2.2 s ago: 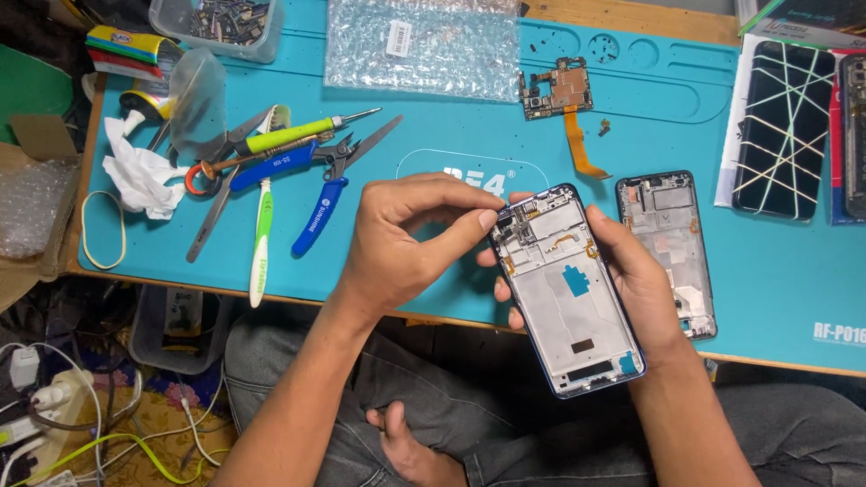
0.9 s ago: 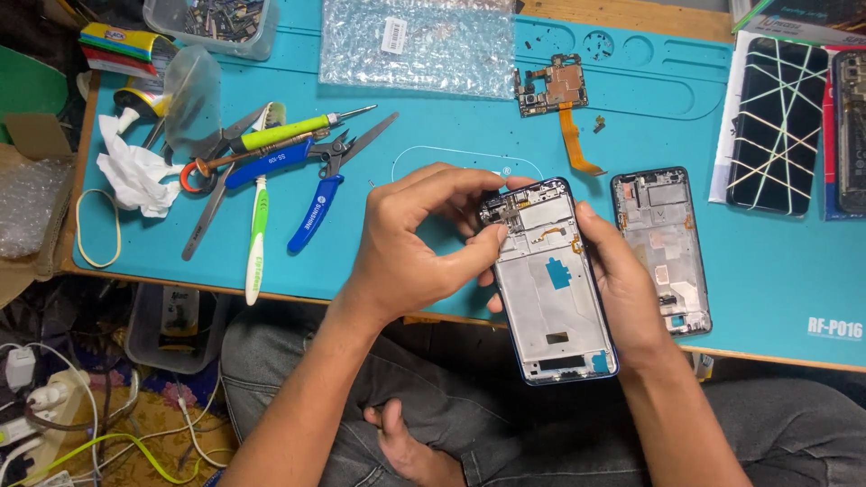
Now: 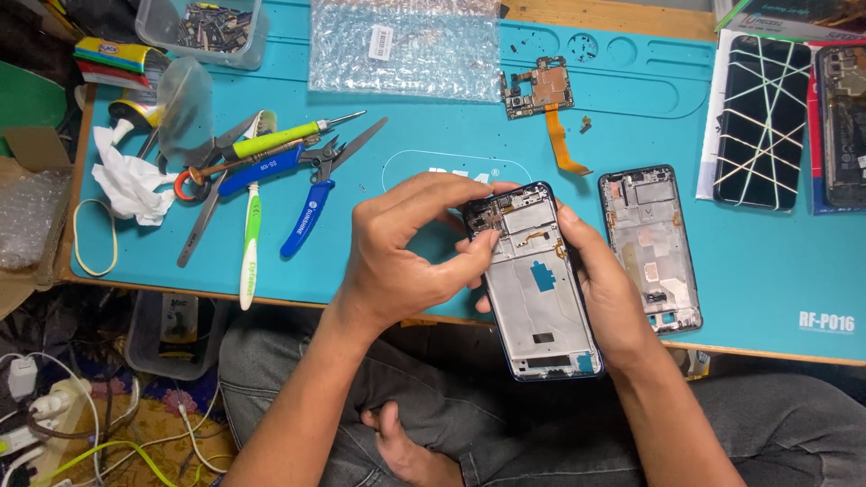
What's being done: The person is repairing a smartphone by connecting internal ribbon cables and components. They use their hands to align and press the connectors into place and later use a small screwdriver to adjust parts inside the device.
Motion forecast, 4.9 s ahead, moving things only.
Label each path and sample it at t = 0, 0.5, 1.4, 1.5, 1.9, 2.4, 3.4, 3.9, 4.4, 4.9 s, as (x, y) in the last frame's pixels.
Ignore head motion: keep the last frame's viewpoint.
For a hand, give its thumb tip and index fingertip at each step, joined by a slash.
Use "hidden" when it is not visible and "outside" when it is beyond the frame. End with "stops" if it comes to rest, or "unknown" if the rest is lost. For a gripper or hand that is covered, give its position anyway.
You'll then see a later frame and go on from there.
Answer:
open smartphone frame with dark blue rim: (534, 280) (542, 284) (532, 282) (532, 282) (529, 280) (535, 282) (594, 247) (650, 241) (669, 253) (662, 257)
left hand: (486, 225)/(498, 190) (496, 229)/(495, 194) (463, 202)/(467, 216) (462, 201)/(466, 212) (457, 193)/(463, 204) (457, 193)/(469, 180) (598, 237)/(604, 220) (662, 251)/(670, 237) (661, 260)/(670, 249) (671, 263)/(681, 255)
right hand: (557, 209)/(494, 207) (563, 210)/(514, 226) (554, 216)/(484, 199) (554, 216)/(479, 226) (551, 214)/(478, 215) (563, 204)/(489, 190) (704, 244)/(616, 174) (745, 285)/(698, 192) (757, 302)/(715, 212) (756, 301)/(703, 214)

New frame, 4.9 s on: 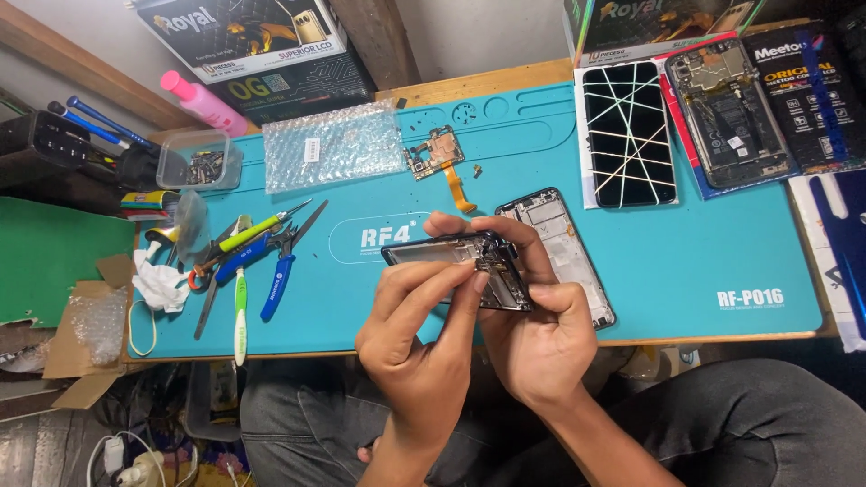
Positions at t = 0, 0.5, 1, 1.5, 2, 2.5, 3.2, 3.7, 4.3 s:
open smartphone frame with dark blue rim: (457, 269) (456, 274) (447, 277) (450, 279) (449, 278) (448, 277) (444, 275) (446, 274) (427, 294)
left hand: (480, 273)/(471, 265) (481, 274)/(471, 271) (458, 273)/(459, 255) (439, 266)/(431, 249) (430, 261)/(427, 239) (427, 264)/(424, 241) (415, 262)/(412, 239) (205, 300)/(212, 276) (196, 296)/(199, 279)
right hand: (532, 290)/(477, 233) (532, 292)/(475, 236) (523, 261)/(474, 207) (515, 251)/(469, 206) (514, 243)/(475, 204) (511, 246)/(470, 206) (512, 244)/(470, 205) (515, 238)/(480, 203) (484, 258)/(448, 219)

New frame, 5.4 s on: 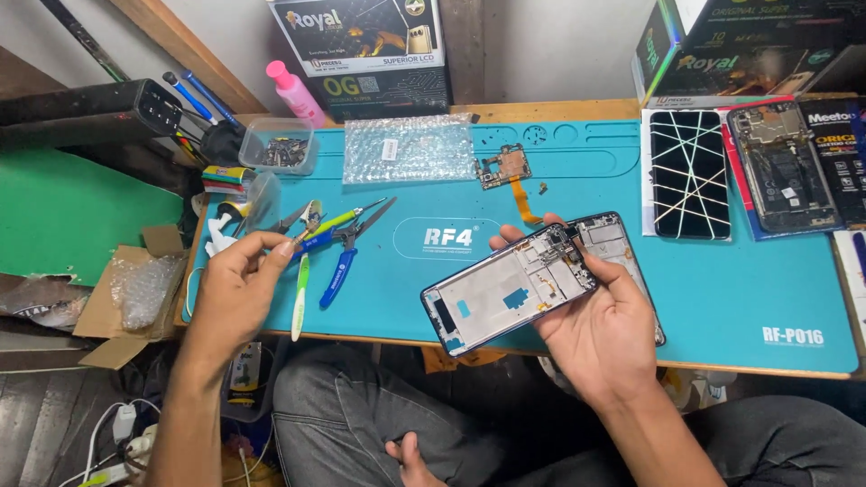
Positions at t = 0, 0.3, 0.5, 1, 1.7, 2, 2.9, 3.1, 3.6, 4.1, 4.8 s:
open smartphone frame with dark blue rim: (510, 288) (508, 287) (516, 285) (523, 286) (525, 285) (527, 285) (540, 277) (542, 278) (540, 278) (530, 280) (532, 280)
copper-colored precision screwdriver: (287, 246) (433, 290) (468, 286) (483, 285) (485, 284) (482, 284) (556, 263) (554, 264) (552, 264) (552, 270) (535, 274)
left hand: (288, 246)/(299, 254) (443, 297)/(449, 278) (472, 295)/(478, 276) (485, 295)/(493, 275) (487, 292)/(493, 272) (484, 291)/(491, 273) (547, 264)/(589, 239) (539, 264)/(583, 246) (539, 269)/(580, 246) (535, 271)/(581, 246) (547, 281)/(552, 260)
right hand: (584, 254)/(545, 220) (580, 258)/(541, 213) (586, 258)/(547, 210) (595, 259)/(553, 210) (599, 263)/(557, 210) (603, 270)/(562, 212) (615, 279)/(571, 214) (616, 278)/(571, 213) (620, 278)/(568, 214) (572, 274)/(562, 213) (573, 274)/(564, 214)

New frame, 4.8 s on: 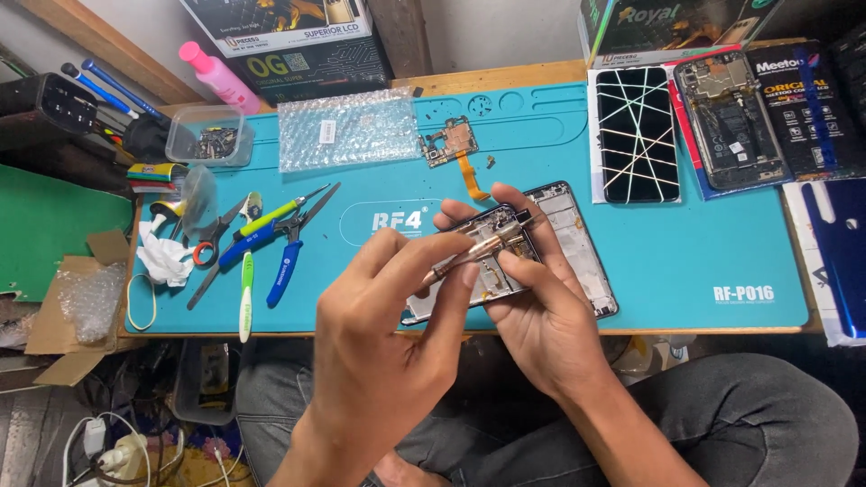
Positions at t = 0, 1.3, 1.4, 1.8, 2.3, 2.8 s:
open smartphone frame with dark blue rim: (464, 265) (482, 256) (481, 257) (480, 252) (478, 263) (468, 264)
copper-colored precision screwdriver: (464, 258) (464, 286) (463, 285) (456, 289) (399, 298) (358, 289)
left hand: (467, 266)/(469, 244) (473, 285)/(470, 293) (473, 286)/(453, 318) (487, 296)/(482, 270) (416, 294)/(427, 271) (371, 286)/(380, 271)
right hand: (503, 255)/(495, 192) (508, 263)/(496, 187) (506, 262)/(494, 188) (505, 255)/(492, 181) (520, 253)/(511, 172) (511, 249)/(501, 174)

